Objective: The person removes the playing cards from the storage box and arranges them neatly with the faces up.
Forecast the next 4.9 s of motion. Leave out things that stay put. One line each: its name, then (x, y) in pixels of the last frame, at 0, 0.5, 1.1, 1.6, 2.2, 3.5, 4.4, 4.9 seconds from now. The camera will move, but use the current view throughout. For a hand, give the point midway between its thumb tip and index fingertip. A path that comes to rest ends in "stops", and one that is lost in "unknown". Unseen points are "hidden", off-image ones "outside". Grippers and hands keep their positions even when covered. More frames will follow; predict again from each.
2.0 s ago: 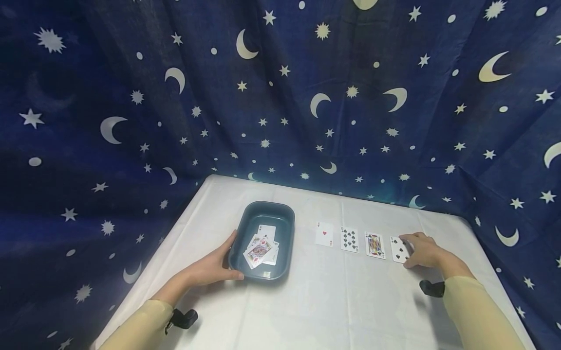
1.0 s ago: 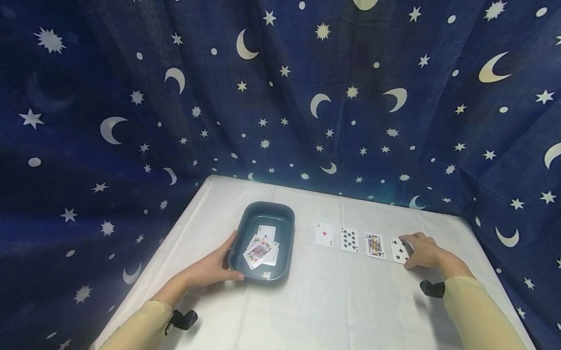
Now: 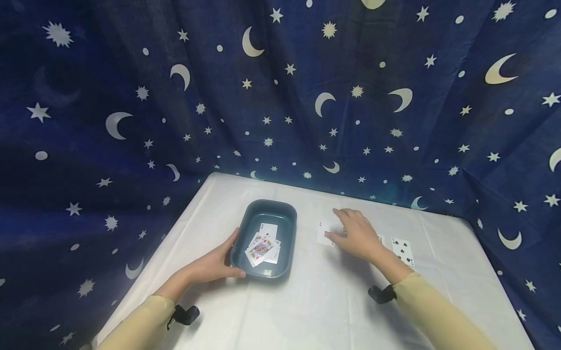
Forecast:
jack of diamonds card: (260, 250) (260, 250) (259, 248) (260, 254) (263, 248) (263, 248) (284, 226) (377, 233)
right hand: (333, 221) (275, 243) (265, 251) (263, 251) (267, 253) (271, 253) (289, 228) (383, 237)

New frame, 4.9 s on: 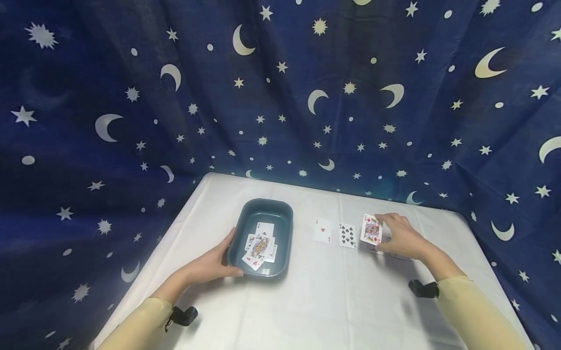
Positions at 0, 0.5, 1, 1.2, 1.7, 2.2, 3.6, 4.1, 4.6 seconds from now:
jack of diamonds card: (372, 229) (423, 250) (425, 251) stops
right hand: (378, 232) (432, 253) (436, 256) (436, 255) (435, 255) (416, 230) (265, 253) stops

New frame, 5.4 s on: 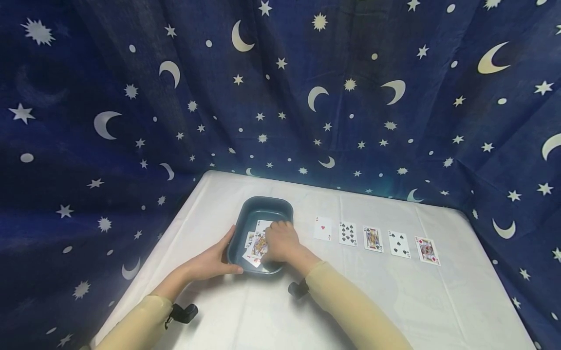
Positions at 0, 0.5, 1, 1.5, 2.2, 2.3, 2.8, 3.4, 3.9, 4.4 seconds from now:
queen of clubs card: (259, 246) (258, 234) (299, 214) (325, 244) (321, 262) (321, 262) stops
right hand: (266, 250) (263, 238) (305, 217) (332, 248) (330, 265) (329, 264) (328, 262) (328, 262) (325, 258) (291, 239)

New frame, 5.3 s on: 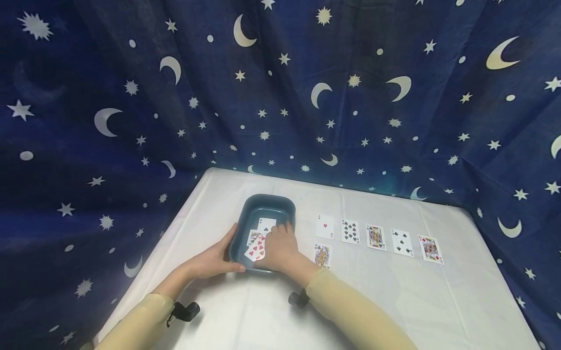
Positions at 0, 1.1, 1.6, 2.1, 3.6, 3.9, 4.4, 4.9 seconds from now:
nine of hearts card: (257, 248) (257, 247) (257, 246) (257, 243) (256, 245) (263, 236) (335, 238) (355, 264)
right hand: (262, 253) (263, 254) (263, 252) (264, 247) (263, 248) (267, 240) (340, 238) (358, 265)

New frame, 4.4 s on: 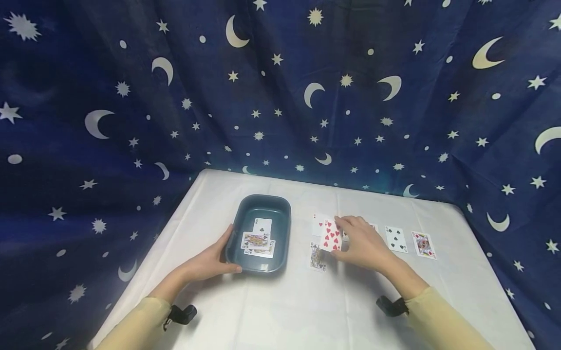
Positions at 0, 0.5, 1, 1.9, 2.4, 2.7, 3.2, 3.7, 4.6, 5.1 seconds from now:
nine of hearts card: (330, 235) (352, 261) (349, 261) stops
right hand: (335, 236) (354, 262) (351, 264) (351, 265) (338, 250) (306, 232) (266, 237) (260, 246) stops

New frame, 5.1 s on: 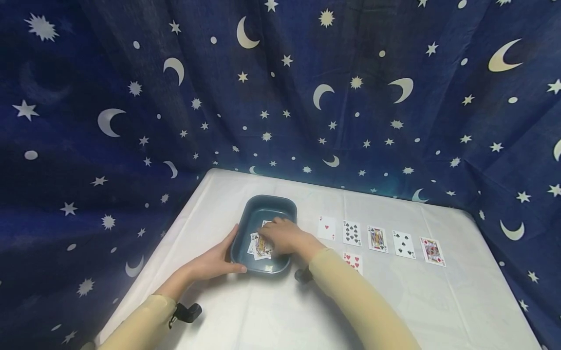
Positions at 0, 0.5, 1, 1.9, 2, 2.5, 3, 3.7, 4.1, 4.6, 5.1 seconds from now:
queen of spades card: (262, 246) (260, 247) (259, 249) (260, 246) (263, 240) (356, 236) (385, 268) (383, 273) stops
right hand: (265, 245) (263, 249) (265, 252) (264, 247) (269, 241) (360, 238) (391, 270) (387, 277) (387, 277) (388, 278) (384, 270)

